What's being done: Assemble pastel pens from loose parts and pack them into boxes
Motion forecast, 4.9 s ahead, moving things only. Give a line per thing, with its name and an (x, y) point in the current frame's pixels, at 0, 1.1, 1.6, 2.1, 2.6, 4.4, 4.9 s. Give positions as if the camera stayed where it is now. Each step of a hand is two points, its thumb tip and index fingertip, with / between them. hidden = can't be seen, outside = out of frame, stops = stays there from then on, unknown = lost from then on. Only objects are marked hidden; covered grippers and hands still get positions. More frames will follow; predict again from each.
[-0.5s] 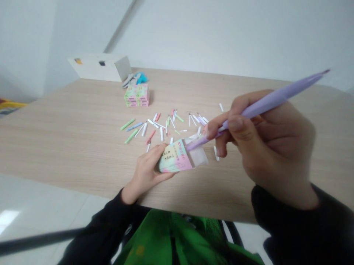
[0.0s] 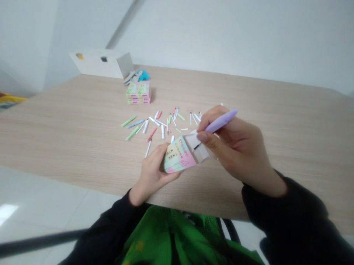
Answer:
open pink and green pen box: (180, 155) (180, 148) (150, 123) (156, 130) (152, 138) (173, 122) (176, 129)
left hand: (182, 168)/(175, 143) (182, 163)/(173, 140) (157, 146)/(144, 122) (161, 161)/(148, 135) (154, 166)/(145, 140) (175, 134)/(173, 116) (170, 140)/(173, 118)
right hand: (196, 135)/(199, 138) (188, 136)/(185, 137) (207, 196)/(203, 202) (160, 263)/(150, 237) (174, 230)/(188, 234) (240, 125)/(232, 123) (222, 124)/(217, 124)

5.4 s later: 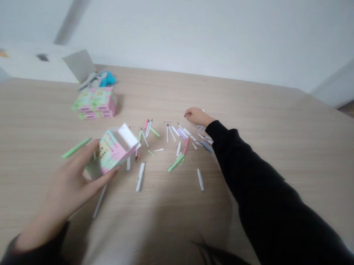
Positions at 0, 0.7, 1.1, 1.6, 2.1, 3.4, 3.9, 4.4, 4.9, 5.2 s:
open pink and green pen box: (113, 151) (121, 156) (126, 164) (127, 164) (130, 163) (2, 168) (24, 178) (7, 189) stops
white pen refill with dark tip: (151, 161) (143, 160) (151, 165) (154, 167) (134, 173) hidden hidden hidden hidden hidden
pink pen barrel: hidden hidden hidden hidden hidden (110, 165) (110, 165) (99, 160) (85, 154) (93, 156)
left hand: (115, 167)/(107, 138) (122, 170)/(115, 142) (130, 176)/(124, 147) (132, 179)/(124, 149) (132, 179)/(124, 150) (14, 186)/outside (49, 175)/(43, 162) (116, 155)/(110, 163) (89, 144)/(95, 154) (94, 147)/(101, 153)
right hand: (188, 116)/(183, 117) (160, 109)/(159, 111) (132, 153)/(133, 163) (150, 172)/(143, 174) (154, 163)/(148, 172) (178, 188)/(173, 191) (179, 196)/(173, 198) (176, 184)/(169, 185) (138, 152)/(142, 153) (142, 150)/(144, 150)

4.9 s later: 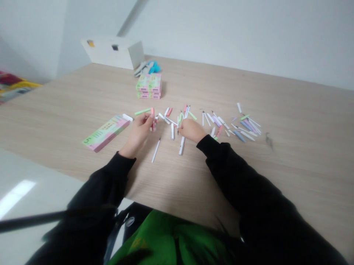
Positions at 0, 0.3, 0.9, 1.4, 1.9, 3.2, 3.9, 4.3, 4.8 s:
pink pen barrel: (153, 119) (156, 122) (162, 125) (185, 140) (177, 138) (178, 139) (185, 147) stops
thin pink plunger rod: (181, 128) (183, 128) (188, 127) (196, 142) (189, 137) (190, 139) (200, 147) stops
left hand: (156, 112)/(156, 121) (156, 116)/(161, 121) (171, 127)/(167, 129) (198, 142)/(189, 151) (189, 139)/(180, 148) (189, 141)/(180, 150) (197, 149)/(192, 158) stops
right hand: (180, 128)/(182, 131) (182, 128)/(182, 129) (189, 125)/(188, 129) (215, 136)/(212, 132) (222, 132)/(214, 128) (220, 131)/(217, 127) (220, 134)/(216, 134) (210, 141)/(208, 143) (208, 144)/(208, 144)

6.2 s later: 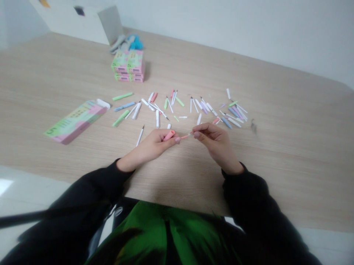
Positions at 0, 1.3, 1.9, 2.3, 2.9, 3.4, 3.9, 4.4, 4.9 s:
open pink and green pen box: (76, 121) (76, 121) (76, 121) (76, 121) (76, 121) (76, 121) (76, 121) (76, 121) (88, 102)
pink pen barrel: (169, 135) (170, 138) (177, 142) (173, 137) (180, 141) (180, 142) (178, 136) (185, 132) (181, 120)
left hand: (182, 139)/(175, 147) (187, 146)/(179, 150) (184, 135)/(180, 151) (177, 129)/(175, 146) (187, 142)/(184, 149) (185, 147)/(186, 150) (182, 140)/(181, 146) (124, 116)/(108, 100) (100, 115)/(87, 103)
right hand: (191, 133)/(193, 132) (179, 149)/(169, 144) (184, 132)/(177, 130) (189, 137)/(183, 125) (182, 138)/(181, 136) (200, 130)/(197, 127) (209, 123)/(203, 119) (182, 131)/(183, 134) (181, 113)/(181, 102)

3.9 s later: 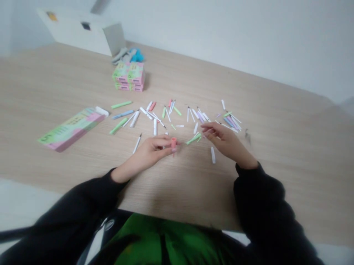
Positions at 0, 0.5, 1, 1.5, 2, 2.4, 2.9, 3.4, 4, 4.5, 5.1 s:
open pink and green pen box: (72, 129) (72, 129) (85, 110) (130, 150) (126, 150) (113, 144) (116, 160) (139, 161) (143, 162) (144, 170) (145, 173)
pink pen barrel: (174, 145) (180, 142) (176, 131) (140, 128) (134, 164) (115, 154) (130, 162) (145, 169) hidden hidden hidden
left hand: (178, 150)/(176, 155) (120, 124)/(105, 109) (96, 123)/(84, 111) (137, 160)/(126, 133) (133, 163)/(118, 135) (128, 164)/(106, 134) (133, 169)/(112, 137) (147, 175)/(136, 148) (149, 174)/(141, 152) (140, 181)/(147, 159) (144, 185)/(147, 161)
right hand: (203, 133)/(198, 128) (177, 141)/(178, 144) (176, 125)/(177, 115) (143, 128)/(140, 119) (154, 155)/(139, 169) (193, 146)/(184, 151) (192, 155)/(182, 159) (152, 168)/(150, 169) (160, 162)/(159, 168) (157, 173)/(156, 177) (160, 194)/(151, 202)

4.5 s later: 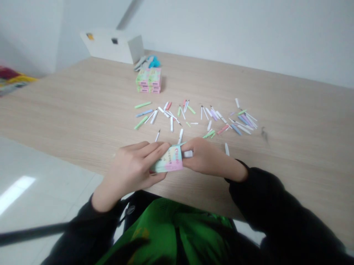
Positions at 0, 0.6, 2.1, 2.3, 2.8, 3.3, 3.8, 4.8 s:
open pink and green pen box: (166, 158) (168, 160) (119, 119) (113, 127) stops
blue pen barrel: (236, 129) (236, 129) hidden hidden (205, 151) (200, 151) (145, 128) (146, 125)
blue pen barrel with pointed tip: (145, 113) (145, 113) (145, 113) (145, 113) (145, 113) (145, 113) (145, 113) (177, 104)
left hand: (165, 166)/(171, 147) (168, 170)/(174, 146) (132, 116)/(131, 114) (184, 127)/(182, 125) (208, 153)/(206, 162) (202, 156)/(192, 159) (153, 129)/(150, 134) (159, 120)/(161, 119)
right hand: (178, 161)/(177, 164) (184, 173)/(176, 180) (248, 126)/(248, 124) (251, 127)/(252, 129) (209, 151)/(206, 153) (207, 144)/(202, 142) (200, 129)/(196, 131) (180, 109)/(177, 104)

